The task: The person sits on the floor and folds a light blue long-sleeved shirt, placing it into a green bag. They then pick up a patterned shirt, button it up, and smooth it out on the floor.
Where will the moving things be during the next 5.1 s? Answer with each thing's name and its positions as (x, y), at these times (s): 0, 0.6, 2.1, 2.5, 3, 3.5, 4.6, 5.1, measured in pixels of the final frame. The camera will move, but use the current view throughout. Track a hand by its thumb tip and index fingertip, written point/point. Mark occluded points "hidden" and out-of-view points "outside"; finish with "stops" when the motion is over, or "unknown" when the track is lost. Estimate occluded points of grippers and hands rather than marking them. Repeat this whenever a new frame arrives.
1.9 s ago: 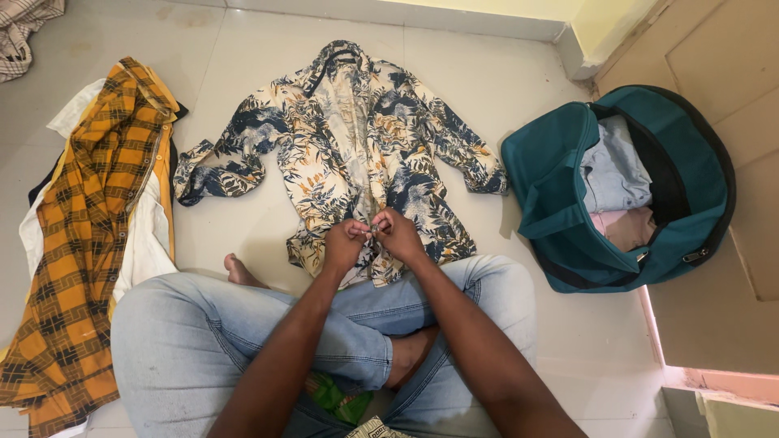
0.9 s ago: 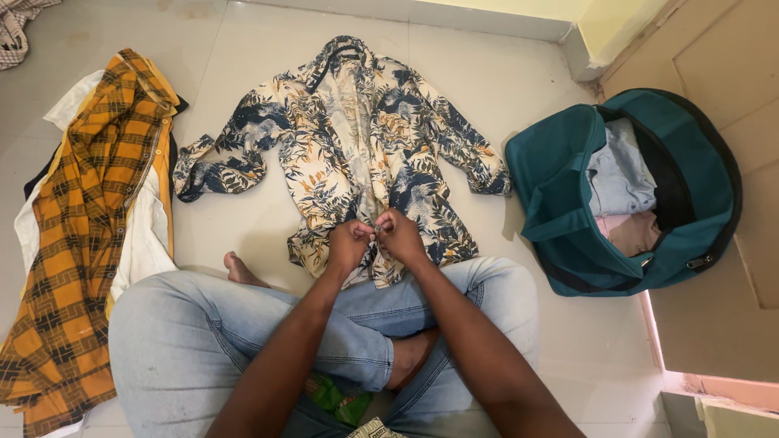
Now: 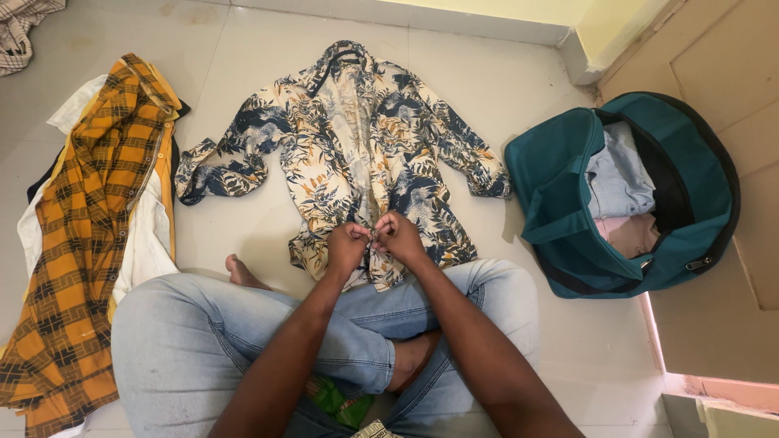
left hand: (367, 235)/(368, 232) (366, 236)/(369, 233) (362, 232)/(365, 229) (349, 253)/(344, 246) (326, 225)/(312, 217) (276, 194)/(270, 207) (315, 239)/(310, 230) (275, 232)/(273, 232)
right hand: (378, 235)/(379, 228) (379, 237)/(376, 225) (373, 264)/(390, 248) (397, 236)/(401, 234) (444, 221)/(452, 221) (473, 192)/(477, 199) (466, 222)/(472, 216) (477, 215)/(481, 209)

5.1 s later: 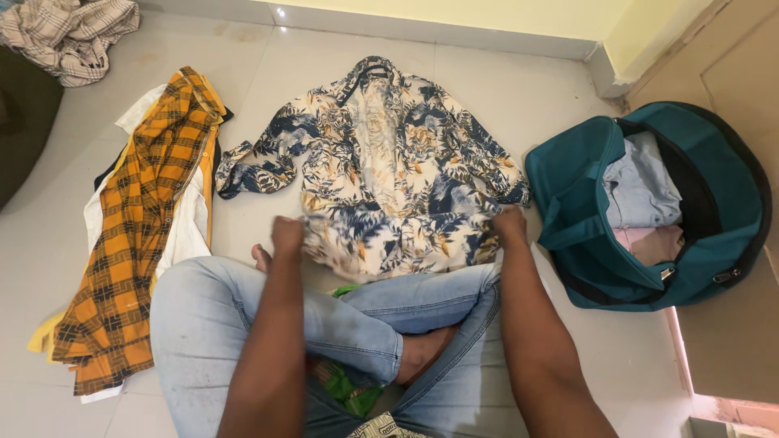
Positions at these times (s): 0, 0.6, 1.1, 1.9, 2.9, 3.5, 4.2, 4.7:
left hand: (299, 226)/(297, 227) (342, 249)/(321, 210) (374, 268)/(383, 250) (365, 247)/(362, 239) (374, 167)/(371, 166) (404, 154)/(396, 156) (387, 154)/(381, 146) (391, 248)/(369, 215)
right hand: (494, 219)/(499, 213) (459, 235)/(463, 204) (408, 241)/(421, 224) (426, 241)/(419, 239) (390, 250)/(399, 245) (387, 254)/(399, 254) (390, 250)/(400, 256) (418, 239)/(430, 223)

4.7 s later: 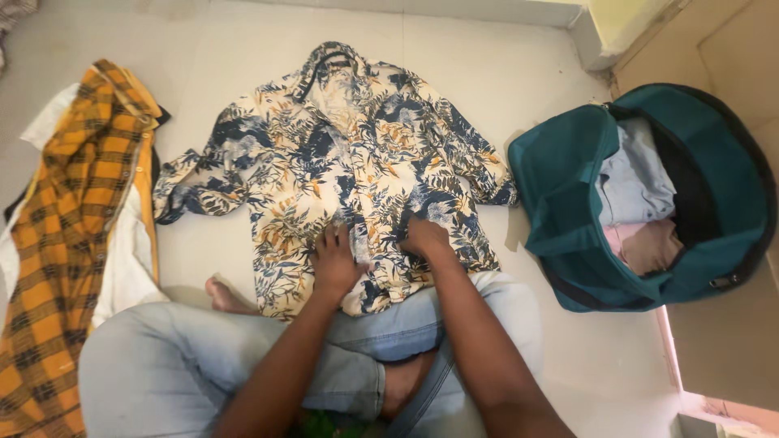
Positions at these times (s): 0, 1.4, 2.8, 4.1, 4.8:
left hand: (371, 261)/(343, 226) (357, 241)/(360, 236) (362, 231)/(359, 227) (368, 233)/(367, 229) (365, 234)/(365, 230)
right hand: (399, 247)/(412, 227) (379, 233)/(373, 226) stops

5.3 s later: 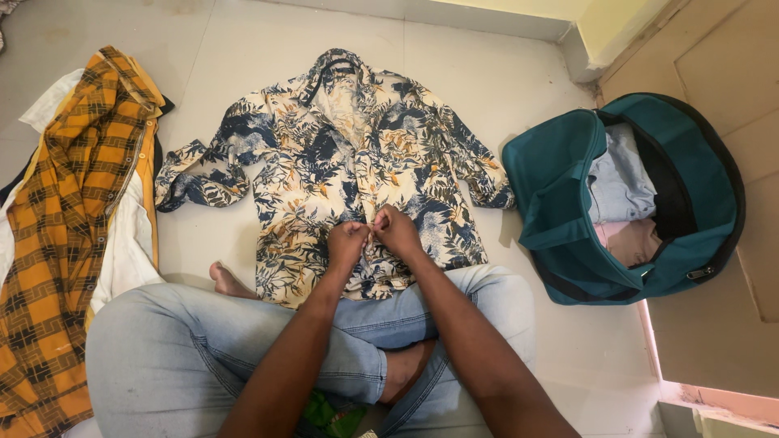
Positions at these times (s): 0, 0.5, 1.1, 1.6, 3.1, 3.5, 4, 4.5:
cream and navy leaf-print shirt: (359, 175) (359, 174) (359, 175) (361, 175) (356, 193) stops
left hand: (366, 230)/(368, 230) (363, 230)/(363, 229) (362, 231)/(361, 233) (362, 228)/(358, 228) (347, 234)/(350, 224) (349, 232)/(348, 212) (362, 230)/(361, 227) (362, 226)/(360, 223)

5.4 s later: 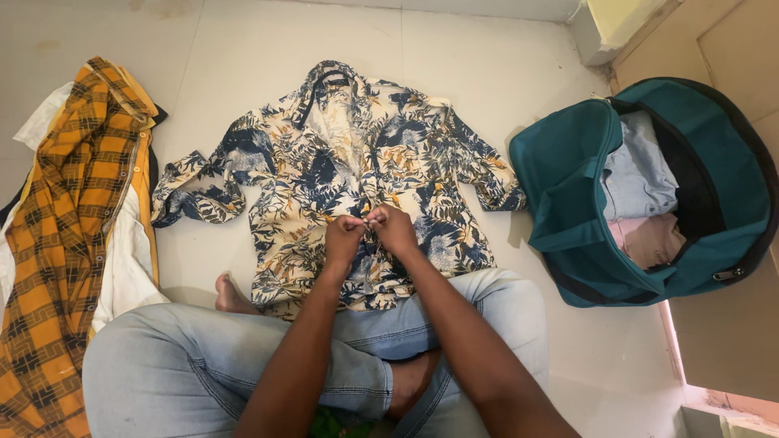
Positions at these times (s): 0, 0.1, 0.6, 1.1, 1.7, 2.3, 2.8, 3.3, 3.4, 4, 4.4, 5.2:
left hand: (364, 226)/(362, 224) (364, 226)/(363, 223) (365, 227)/(363, 224) (364, 225)/(365, 220) (364, 225)/(363, 221) (364, 224)/(364, 221) (364, 226)/(364, 221) (362, 226)/(363, 222) (363, 225)/(365, 224) (361, 222)/(358, 221) (359, 224)/(357, 220) (378, 268)/(331, 229)
right hand: (373, 222)/(371, 217) (379, 222)/(375, 217) (378, 225)/(372, 218) (374, 225)/(374, 212) (375, 222)/(375, 214) (374, 223)/(377, 214) (375, 221)/(377, 215) (372, 224)/(373, 216) (371, 224)/(373, 216) (369, 227)/(368, 222) (369, 226)/(369, 223) (391, 261)/(407, 230)

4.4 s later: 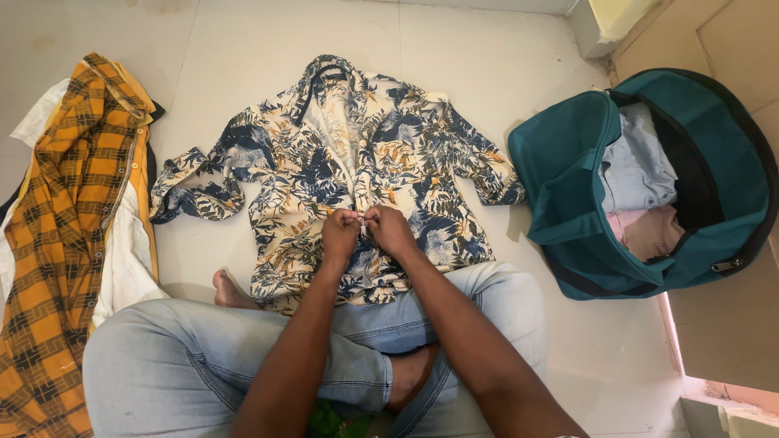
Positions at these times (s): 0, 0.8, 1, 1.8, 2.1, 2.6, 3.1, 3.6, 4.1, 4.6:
left hand: (358, 220)/(356, 216) (377, 264)/(329, 225) (378, 259)/(335, 212) (349, 227)/(342, 223) (353, 227)/(349, 218) (359, 223)/(358, 217) (362, 222)/(359, 214) (362, 221)/(359, 216) (358, 210)/(355, 208) (359, 210)/(357, 208)
right hand: (367, 222)/(368, 219) (390, 257)/(406, 226) (378, 229)/(386, 207) (372, 234)/(372, 220) (377, 219)/(374, 211) (378, 218)/(371, 208) (378, 218)/(369, 205) (373, 214)/(374, 208) (374, 211)/(375, 204) (365, 213)/(367, 208)

